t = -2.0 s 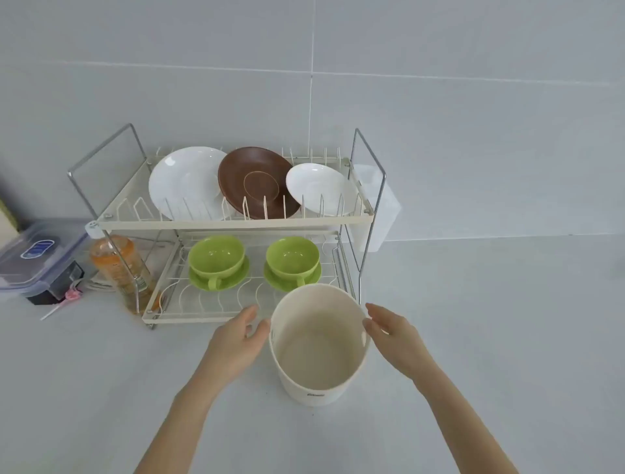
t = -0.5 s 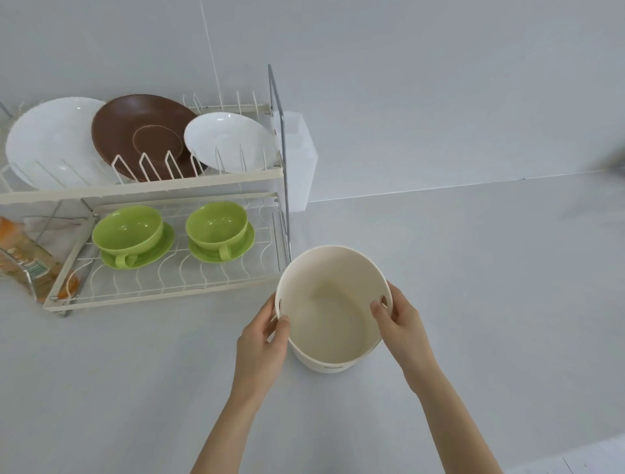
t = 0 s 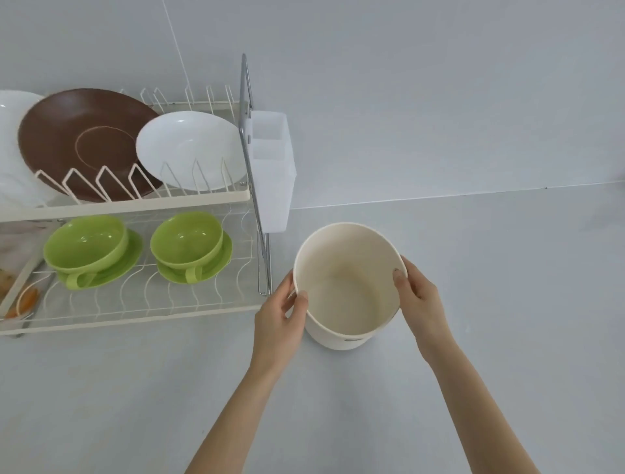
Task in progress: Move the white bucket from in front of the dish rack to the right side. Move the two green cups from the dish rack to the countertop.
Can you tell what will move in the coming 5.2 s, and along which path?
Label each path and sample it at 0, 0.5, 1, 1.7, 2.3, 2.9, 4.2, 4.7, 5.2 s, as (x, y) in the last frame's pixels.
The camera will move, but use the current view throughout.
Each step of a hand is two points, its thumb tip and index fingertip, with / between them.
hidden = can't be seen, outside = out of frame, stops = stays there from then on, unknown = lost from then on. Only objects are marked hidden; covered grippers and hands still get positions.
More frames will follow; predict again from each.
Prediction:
white plastic bucket: (349, 284) (351, 239) (348, 238) stops
green cup: (186, 241) (186, 241) (186, 241) (186, 241) (186, 241) (186, 241) (174, 341) (200, 363) (213, 352)
green saucer: (195, 259) (195, 259) (195, 259) (195, 259) (195, 259) (195, 259) (179, 376) (204, 393) (214, 383)
left hand: (302, 293)/(311, 268) (314, 248)/(321, 224) (318, 242)/(308, 219) (287, 297)/(278, 268) (150, 315)/(150, 285) (152, 255)/(146, 242) (134, 366)/(140, 352) (171, 388)/(172, 371) (185, 370)/(191, 352)
right hand: (396, 271)/(381, 251) (392, 224)/(380, 207) (381, 231)/(376, 219) (355, 287)/(365, 257) (230, 308)/(238, 285) (207, 249)/(228, 240) (208, 356)/(221, 360) (236, 377)/(241, 377) (241, 364)/(249, 350)

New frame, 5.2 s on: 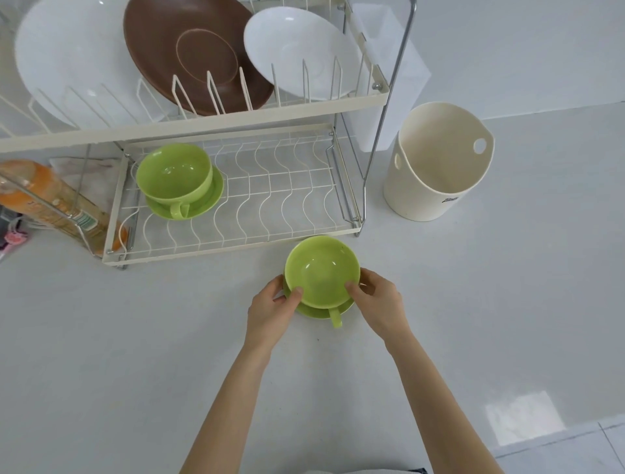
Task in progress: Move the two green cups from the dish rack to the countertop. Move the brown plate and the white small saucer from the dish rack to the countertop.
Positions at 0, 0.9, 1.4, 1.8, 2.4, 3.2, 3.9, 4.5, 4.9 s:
green cup: (174, 174) (174, 174) (174, 174) (179, 179) (196, 206) (240, 290) (244, 282) (239, 283) (239, 283)
green saucer: (320, 300) (308, 292) stops
green saucer: (186, 194) (186, 194) (186, 194) (182, 202) (194, 237) (234, 317) (236, 309) stops
left hand: (299, 288)/(299, 274) (166, 219)/(156, 197) (150, 182)/(137, 176) (156, 184)/(155, 188) (152, 226)/(148, 213) (199, 314)/(194, 296) (204, 303)/(202, 286) (121, 162)/(135, 136) (99, 17)/outside
right hand: (350, 281)/(349, 271) (259, 219)/(264, 189) (205, 176)/(219, 173) (204, 175)/(211, 175) (217, 213)/(219, 204) (256, 300)/(256, 291) (252, 288)/(254, 274) (256, 172)/(235, 151) (276, 7)/outside

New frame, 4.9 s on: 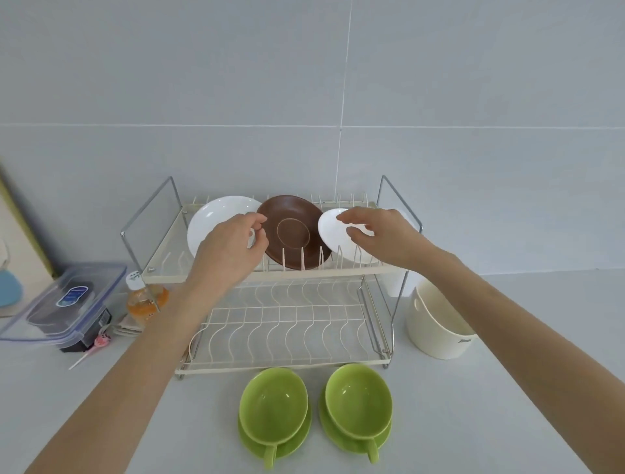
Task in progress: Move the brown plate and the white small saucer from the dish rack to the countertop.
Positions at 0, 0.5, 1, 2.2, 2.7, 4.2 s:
brown plate: (293, 232) (291, 235) (290, 235) (274, 252) (284, 367) outside
small white saucer: (347, 236) (354, 239) (352, 241) (376, 250) (415, 378) outside
left hand: (260, 225)/(264, 212) (265, 223)/(254, 217) (260, 224)/(260, 219) (233, 268)/(238, 253) (239, 392)/(246, 368) outside
right hand: (348, 225)/(336, 213) (345, 211)/(340, 204) (343, 212)/(335, 208) (425, 243)/(416, 238) (473, 380)/(464, 367) outside

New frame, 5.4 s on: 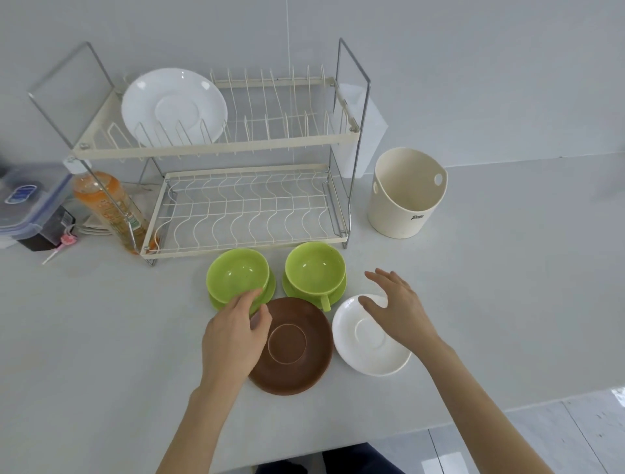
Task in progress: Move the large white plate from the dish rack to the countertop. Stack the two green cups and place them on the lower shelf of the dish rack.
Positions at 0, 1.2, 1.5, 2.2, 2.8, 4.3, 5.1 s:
large white plate: (175, 109) (175, 109) (175, 113) (150, 50) (160, 214) (174, 363) (181, 362)
left hand: (261, 298)/(258, 277) (130, 91)/(127, 75) (135, 108)/(136, 107) (80, 58)/(93, 34) (93, 230)/(99, 201) (128, 368)/(141, 346) (153, 362)/(143, 340)
right hand: (359, 291)/(364, 262) (229, 95)/(239, 94) (216, 109)/(220, 117) (221, 51)/(206, 43) (229, 201)/(213, 188) (213, 349)/(223, 359) (212, 349)/(220, 330)

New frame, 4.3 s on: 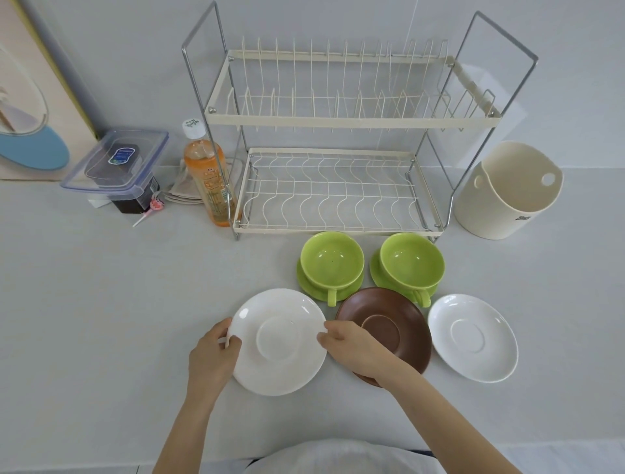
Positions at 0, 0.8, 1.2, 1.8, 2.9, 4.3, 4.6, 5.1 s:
green cup: (411, 261) (411, 261) (411, 261) (411, 261) (449, 256) (544, 263) (551, 262) (547, 239)
green cup: (332, 260) (332, 260) (332, 260) (332, 260) (379, 249) (484, 256) stops
left hand: (234, 339)/(241, 319) (251, 336)/(237, 313) (264, 328)/(241, 300) (330, 304)/(320, 291) (378, 279)/(388, 296) (484, 285)/(494, 300) (491, 285)/(502, 301) (489, 285)/(500, 302)
right hand: (318, 331)/(332, 343) (319, 331)/(317, 313) (334, 330)/(326, 327) (424, 301)/(423, 284) (475, 280)/(483, 295) (551, 293)/(538, 298) (560, 290)/(555, 300) (558, 268)/(560, 285)

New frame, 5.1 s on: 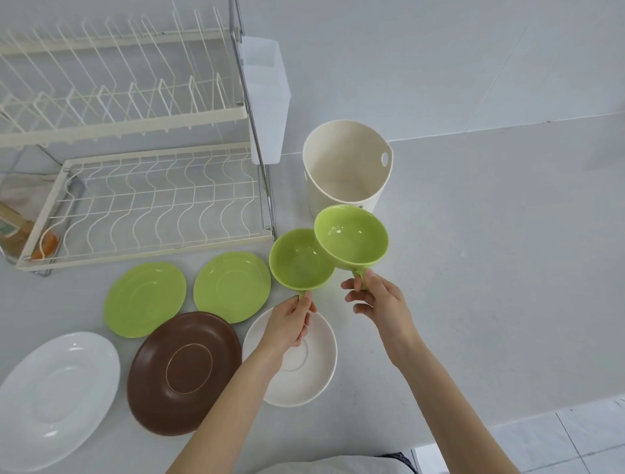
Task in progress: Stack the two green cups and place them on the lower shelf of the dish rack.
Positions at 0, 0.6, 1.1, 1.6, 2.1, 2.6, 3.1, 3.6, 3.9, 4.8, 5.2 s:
green cup: (351, 237) (303, 254) (304, 255) (304, 254) (303, 259) (253, 266) (134, 266) (76, 228) (61, 193) (65, 179) (65, 180)
green cup: (301, 260) (302, 280) (303, 282) (303, 282) (303, 289) (257, 299) (148, 299) (91, 261) (78, 226) (80, 206) (81, 208)
left hand: (309, 293)/(314, 313) (305, 291)/(312, 312) (291, 288)/(296, 295) (279, 260)/(282, 258) (278, 272)/(288, 270) (224, 273)/(233, 267) (105, 274)/(120, 265) (41, 233)/(62, 226) (34, 201)/(51, 199) (38, 182)/(58, 188) (40, 187)/(58, 191)
right hand: (363, 269)/(353, 292) (322, 278)/(313, 302) (338, 267)/(330, 275) (330, 249)/(323, 252) (333, 252)/(323, 254) (287, 256)/(275, 262) (176, 253)/(177, 256) (110, 219)/(119, 227) (99, 188)/(99, 196) (90, 163)/(91, 179) (92, 165)/(95, 178)

